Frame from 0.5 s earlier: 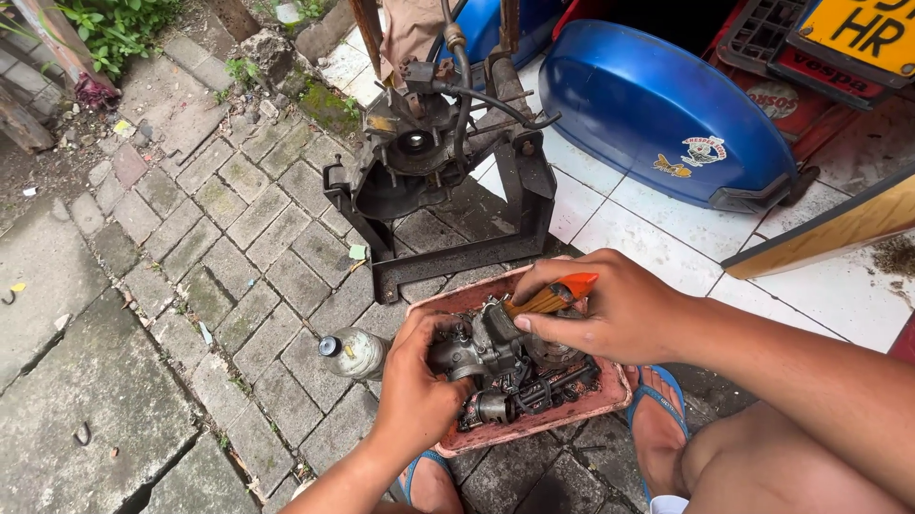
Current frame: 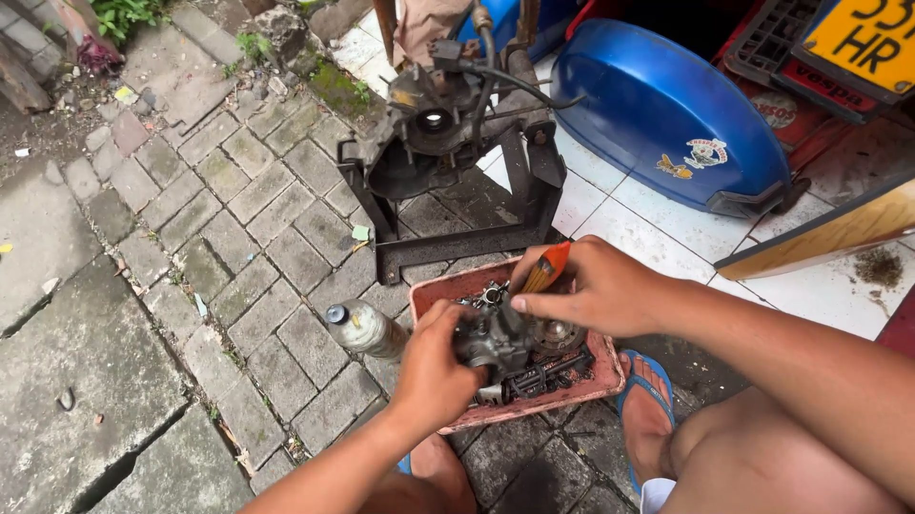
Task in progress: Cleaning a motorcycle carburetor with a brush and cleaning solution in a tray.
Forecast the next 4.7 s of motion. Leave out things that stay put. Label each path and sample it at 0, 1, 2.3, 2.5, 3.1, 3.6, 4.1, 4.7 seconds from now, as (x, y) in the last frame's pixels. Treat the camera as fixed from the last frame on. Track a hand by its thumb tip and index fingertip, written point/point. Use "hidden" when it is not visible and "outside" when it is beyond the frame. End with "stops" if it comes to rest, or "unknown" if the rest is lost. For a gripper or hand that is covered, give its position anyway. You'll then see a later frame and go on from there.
gray metal carburetor: (493, 340) (494, 290) (500, 309) (500, 309) (502, 311) stops
orange-handled paintbrush: (540, 276) (548, 255) (532, 282) (534, 283) (532, 286) (536, 288) stops
left hand: (477, 365)/(482, 325) (484, 309)/(475, 288) (486, 329)/(478, 303) (489, 334)/(479, 308) stops
right hand: (516, 304)/(514, 299) (536, 260)/(531, 255) (519, 291)/(509, 289) (524, 294)/(516, 290) (521, 295)/(513, 293) (527, 296)/(516, 296) stops

